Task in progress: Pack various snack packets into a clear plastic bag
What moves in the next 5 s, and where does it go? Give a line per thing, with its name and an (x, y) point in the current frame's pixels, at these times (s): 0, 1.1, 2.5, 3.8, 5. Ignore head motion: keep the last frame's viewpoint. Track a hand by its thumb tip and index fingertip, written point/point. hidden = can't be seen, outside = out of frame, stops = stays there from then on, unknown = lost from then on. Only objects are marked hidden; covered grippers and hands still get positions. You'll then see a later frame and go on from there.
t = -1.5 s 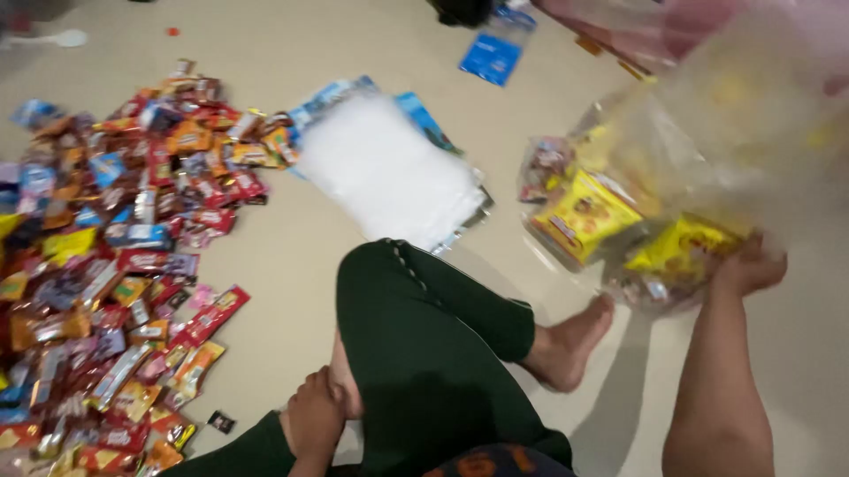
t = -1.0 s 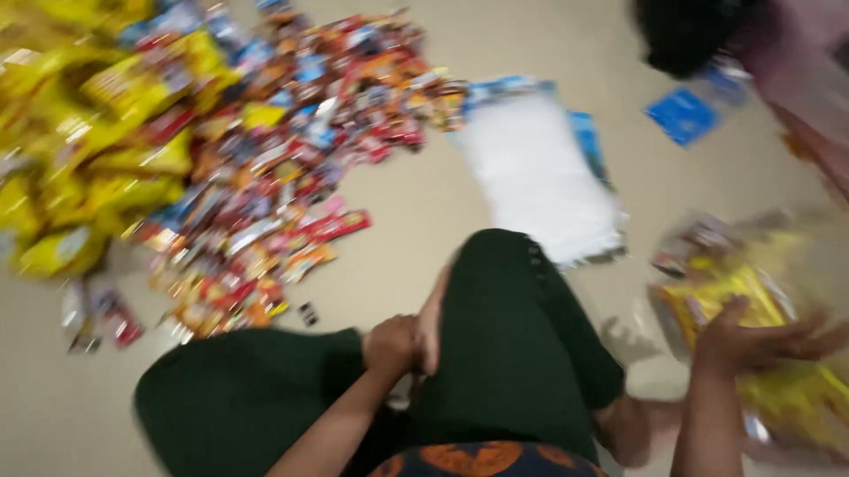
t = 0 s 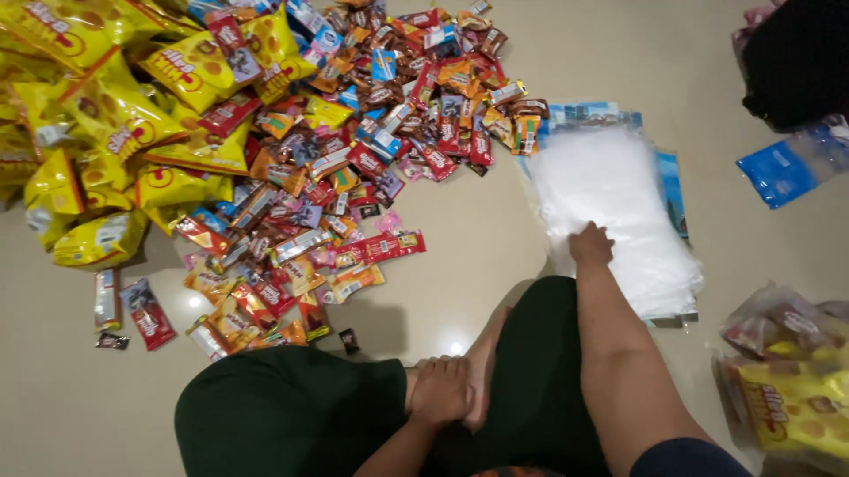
clear plastic bag: (610, 212) (510, 271) (457, 306) (419, 339) (438, 299)
yellow Chiki Balls packet: (117, 113) (117, 113) (117, 113) (117, 113) (483, 273)
left hand: (470, 387)/(462, 364) (387, 300)/(405, 302) (412, 308)/(413, 295) (411, 300)/(405, 261) (424, 302)/(404, 260)
right hand: (575, 236)/(588, 230) (478, 307)/(459, 300) (421, 317)/(433, 320) (185, 140)/(201, 138) (488, 286)/(520, 261)

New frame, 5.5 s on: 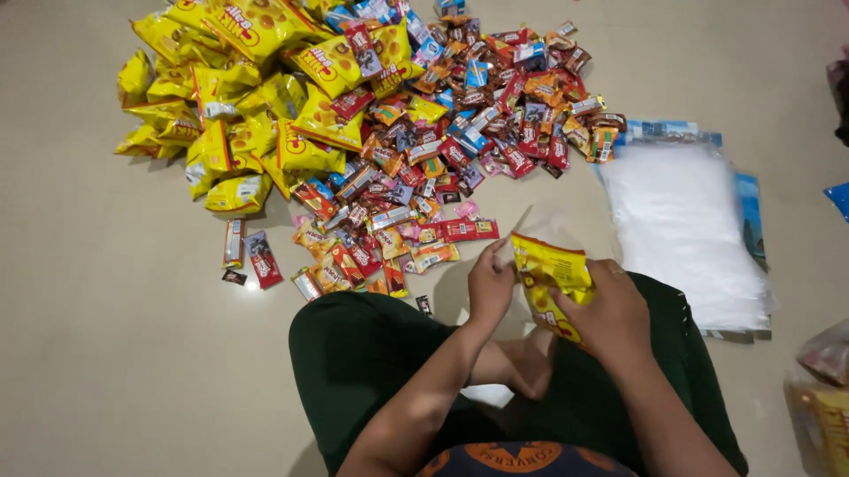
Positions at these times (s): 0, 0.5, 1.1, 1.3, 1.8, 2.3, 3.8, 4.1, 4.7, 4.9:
clear plastic bag: (541, 245) (524, 262) (503, 249) (510, 251) (514, 276) (517, 282) (534, 257) (530, 259) (538, 248) (544, 250)
yellow Chiki Balls packet: (552, 284) (550, 297) (563, 272) (577, 271) (566, 263) (564, 298) (517, 242) (512, 247) (529, 240) (530, 244)
small dark candy: (423, 305) (423, 305) (423, 305) (423, 305) (423, 305) (423, 305) hidden hidden (523, 247) hidden
left hand: (508, 266)/(503, 240) (495, 254)/(499, 251) (509, 277)/(507, 262) (500, 276)/(498, 262) (506, 264)/(503, 251) (503, 262)/(502, 251) (435, 276)/(422, 267) (433, 295)/(429, 296) (535, 254)/(521, 240) (543, 255)/(520, 217)
right hand: (552, 288)/(584, 264) (557, 299)/(567, 274) (560, 263)/(597, 256) (576, 262)/(607, 261) (561, 277)/(605, 271) (562, 294)/(601, 291) (568, 238)/(567, 207) (561, 246)/(554, 216) (555, 262)/(553, 211) (562, 262)/(562, 209)

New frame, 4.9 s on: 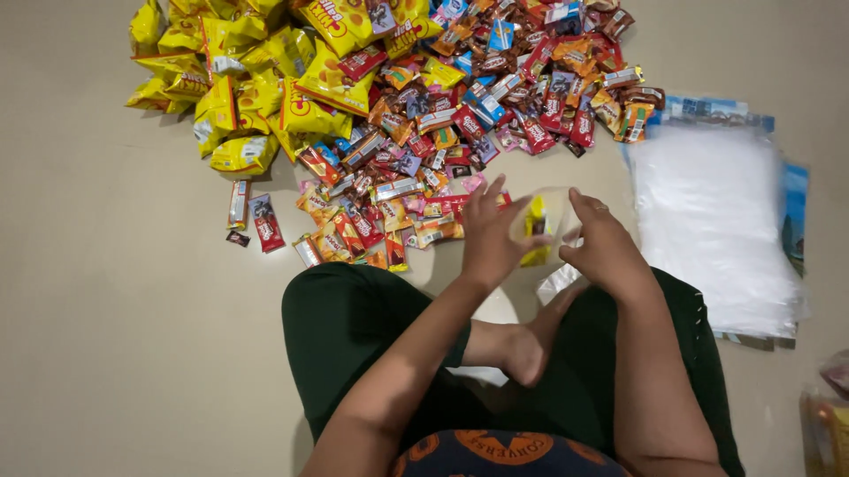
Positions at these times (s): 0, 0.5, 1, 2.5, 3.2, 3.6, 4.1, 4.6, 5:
clear plastic bag: (550, 236) (550, 236) (552, 235) (547, 237) (546, 314) (520, 288) (494, 307) (486, 292) (481, 285)
yellow Chiki Balls packet: (536, 228) (530, 237) (536, 246) (527, 231) (519, 312) (498, 296) (468, 294) (459, 259) (446, 251)
orange and white snack packet: (438, 229) (438, 229) (448, 216) (511, 252) (498, 296) (489, 328) (453, 312) (446, 263) (440, 252)
left hand: (548, 241)/(527, 198) (420, 214)/(421, 206) (449, 235)/(433, 220) (499, 232)/(507, 220) (497, 308)/(499, 270) (446, 285)/(466, 249) (432, 323)/(456, 271) (429, 306)/(451, 257) (422, 300)/(446, 250)
right hand: (568, 250)/(574, 193) (571, 249)/(583, 190) (575, 251)/(586, 195) (604, 235)/(578, 221) (569, 309)/(560, 282) (594, 282)/(569, 261) (555, 304)/(527, 278) (478, 181)/(478, 174) (484, 197)/(489, 183)

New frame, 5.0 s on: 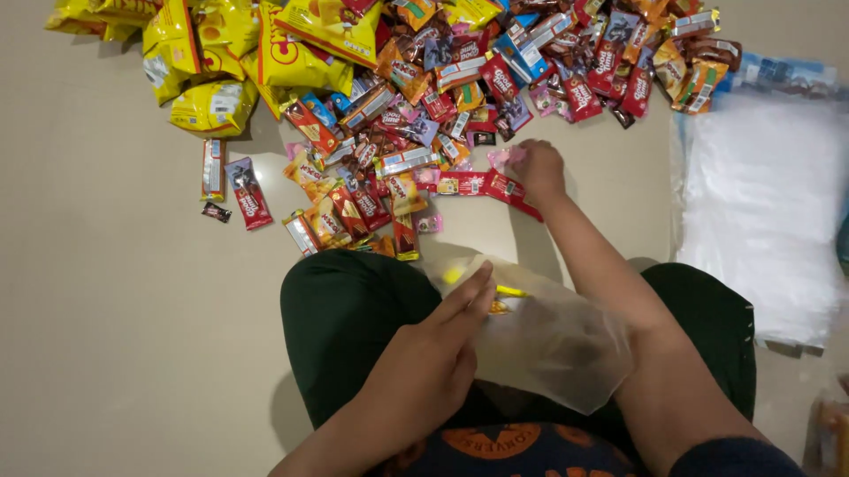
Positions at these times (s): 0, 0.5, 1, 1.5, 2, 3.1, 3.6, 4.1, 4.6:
clear plastic bag: (544, 338) (542, 358) (539, 372) (532, 368) (531, 373) (544, 292) (534, 231) (507, 221) (518, 209)
yellow Chiki Balls packet: (497, 286) (507, 300) (507, 311) (500, 311) (502, 317) (510, 267) (467, 199) (428, 194) (442, 183)
orange and white snack packet: (501, 306) (491, 323) (503, 332) (495, 335) (488, 342) (497, 293) hidden hidden hidden
small pink candy: (515, 156) (634, 344) hidden hidden hidden hidden hidden hidden hidden
red snack packet: (512, 193) (512, 193) (512, 193) (530, 178) (636, 462) (481, 308) hidden hidden hidden
left hand: (465, 348)/(498, 284) (464, 353)/(491, 275) (462, 382)/(498, 302) (454, 361)/(485, 301) (457, 356)/(483, 294) (466, 307)/(494, 249) (450, 273)/(483, 214) (450, 265)/(469, 204) (455, 295)/(475, 207)
right hand: (510, 165)/(518, 147) (633, 356)/(642, 339) (541, 195)/(548, 165) (550, 191)/(551, 181) (693, 415)/(669, 376) (619, 259)/(593, 234) (641, 148)/(634, 146) (475, 92)/(471, 68) (739, 147)/(722, 178)

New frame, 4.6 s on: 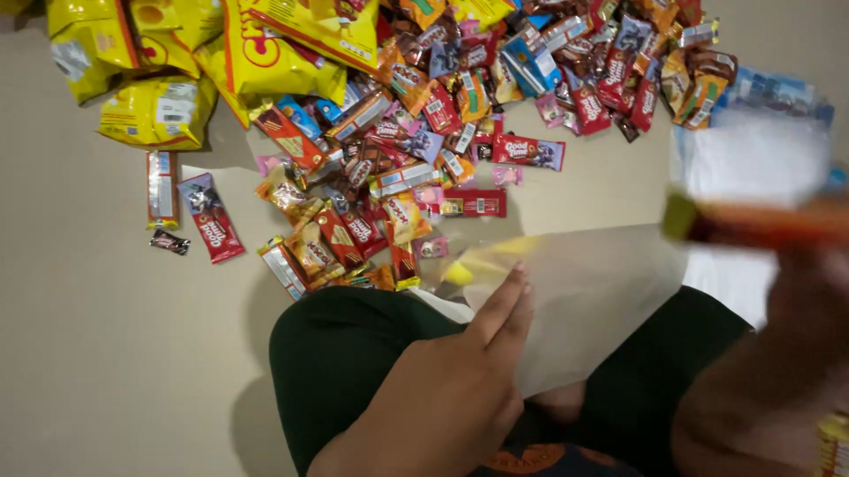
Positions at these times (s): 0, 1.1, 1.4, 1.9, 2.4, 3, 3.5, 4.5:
clear plastic bag: (584, 302) (575, 330) (556, 308) (523, 308) (526, 285) (516, 232) (566, 227) (772, 392)
yellow Chiki Balls packet: (484, 261) (486, 263) (499, 280) (474, 330) (481, 307) (535, 318) (581, 328) (792, 425)
blue snack packet: (531, 62) (595, 103) (766, 376) (556, 409) (470, 333) (498, 333) (525, 332) (791, 371)
left hand: (511, 404)/(528, 294) (509, 387)/(534, 311) (528, 409)/(554, 332) (528, 476)/(542, 415) outside/(639, 425) (540, 359)/(550, 283) (674, 359)/(750, 309) (526, 359)/(522, 315)
right hand: (806, 224)/(768, 244) (580, 126)/(618, 90) (757, 437)/(848, 364) (552, 443)/(573, 408) (490, 357)/(494, 346) (658, 393)/(649, 368) (596, 297)/(594, 262) outside

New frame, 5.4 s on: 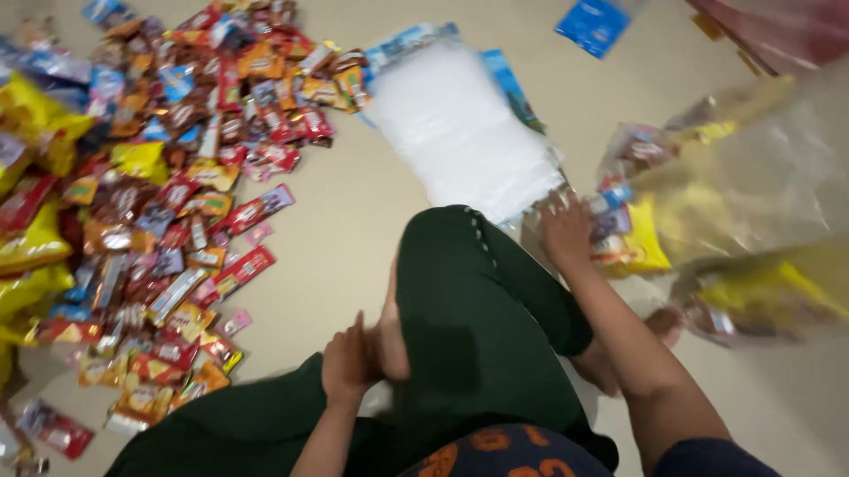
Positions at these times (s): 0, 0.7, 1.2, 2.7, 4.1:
clear plastic bag: (458, 130) (458, 130) (442, 137) (360, 232) (381, 261)
left hand: (379, 360)/(359, 311) (374, 335)/(368, 315) (374, 336)/(362, 313) (18, 429)/outside (201, 299)/(174, 264)
right hand: (547, 230)/(539, 204) (470, 175)/(476, 161) (458, 166)/(455, 164) (378, 221)/(379, 220) (370, 225)/(364, 217)

